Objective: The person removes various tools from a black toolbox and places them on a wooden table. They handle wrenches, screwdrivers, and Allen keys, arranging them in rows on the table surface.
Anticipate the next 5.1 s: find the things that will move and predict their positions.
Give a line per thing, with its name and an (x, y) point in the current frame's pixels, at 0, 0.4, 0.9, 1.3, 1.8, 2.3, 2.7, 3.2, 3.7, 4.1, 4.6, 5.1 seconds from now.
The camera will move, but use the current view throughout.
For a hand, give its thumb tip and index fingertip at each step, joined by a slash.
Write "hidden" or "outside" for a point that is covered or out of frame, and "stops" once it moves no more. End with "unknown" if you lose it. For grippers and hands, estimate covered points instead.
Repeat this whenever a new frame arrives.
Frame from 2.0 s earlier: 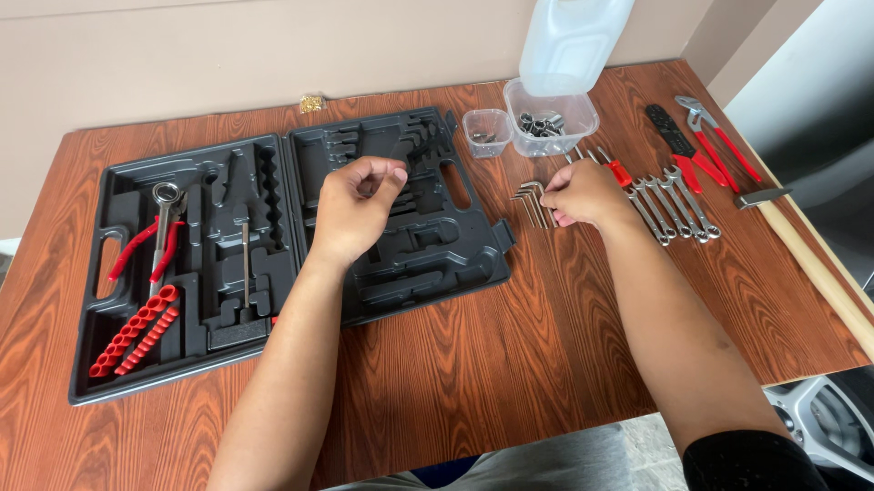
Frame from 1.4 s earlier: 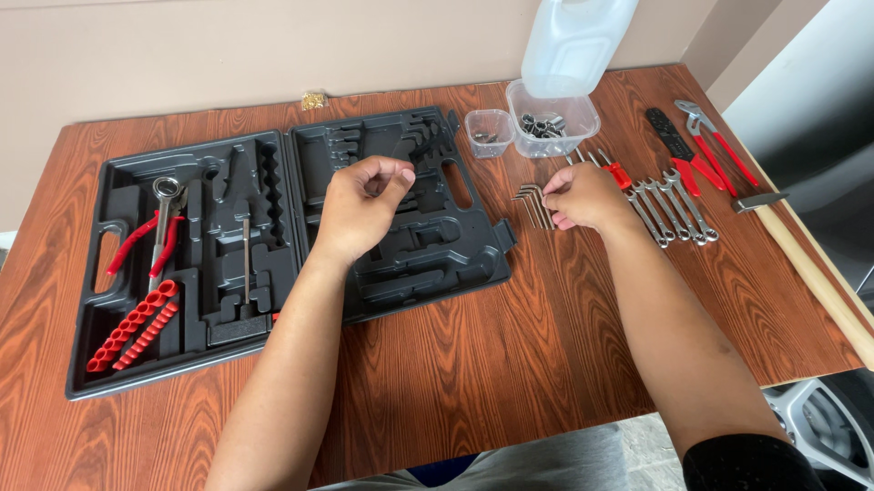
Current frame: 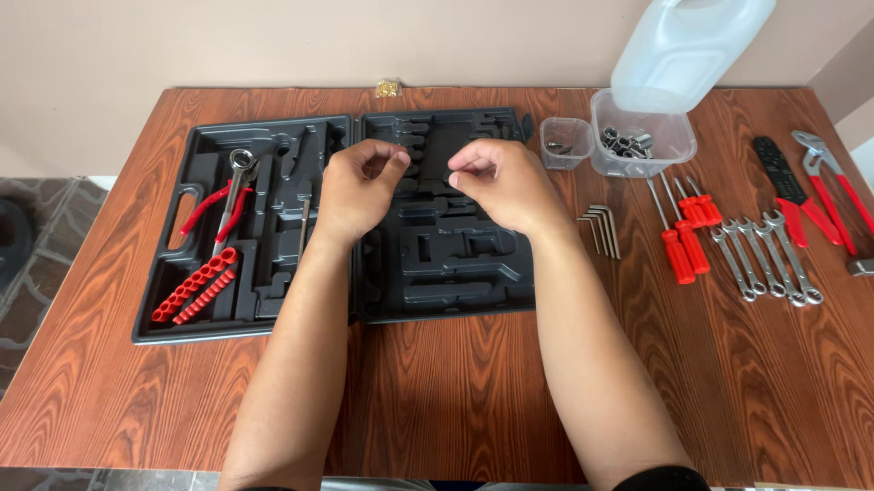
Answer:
silver ratchet wrench: (231, 199) (231, 199) (231, 199) (240, 178) (242, 176) (271, 152) (413, 176) (476, 176) (466, 159) (471, 163) (456, 186) (457, 192)
left hand: (403, 154)/(402, 155) (355, 146)/(351, 143) (211, 185)/(211, 185) (238, 190)/(219, 195) (234, 180)/(228, 192) (259, 165)/(267, 175) (404, 174)/(420, 184) (475, 201)/(473, 183) (466, 179)/(468, 168) (462, 179)/(463, 165) (413, 130)/(426, 134) (424, 142)/(416, 153)
right hand: (452, 180)/(453, 168) (432, 184)/(432, 172) (354, 230)/(350, 214) (345, 243)/(339, 228) (348, 244)/(343, 230) (366, 213)/(363, 195) (451, 144)/(451, 120) (494, 137)/(496, 120) (483, 139)/(480, 124) (480, 140)/(474, 135) (449, 161)/(445, 158) (435, 181)/(435, 171)

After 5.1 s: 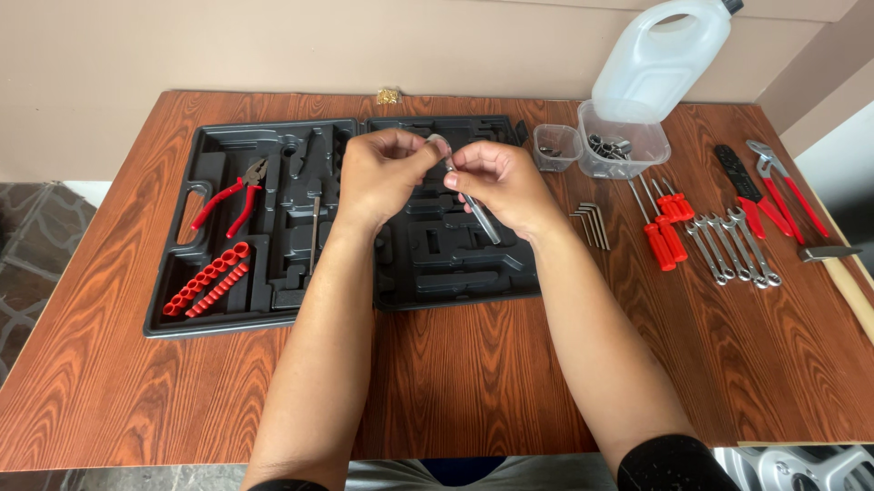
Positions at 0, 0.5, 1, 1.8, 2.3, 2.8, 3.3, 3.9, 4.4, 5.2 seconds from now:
silver ratchet wrench: (466, 191) (484, 179) (722, 241) outside outside outside outside outside outside outside
left hand: (440, 142)/(430, 152) (444, 143)/(443, 151) (556, 207)/(553, 187) (813, 347)/(815, 329) (862, 358)/(867, 348) (845, 364)/(861, 355) (844, 372)/(852, 362) (836, 374)/(846, 363) (776, 352)/(779, 341) (405, 245)/(406, 234)
right hand: (448, 180)/(447, 170) (485, 205)/(487, 193) (686, 251)/(699, 236) outside outside outside outside outside (858, 313)/(868, 311) (487, 237)/(491, 223)

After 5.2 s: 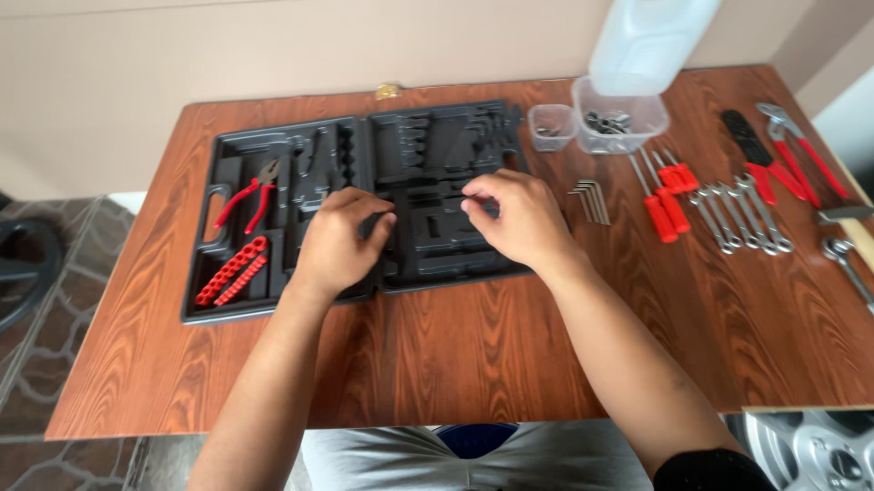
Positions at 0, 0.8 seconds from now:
left hand: (388, 217)/(388, 207) (268, 206)/(236, 189)
right hand: (466, 204)/(469, 191) (366, 214)/(366, 202)

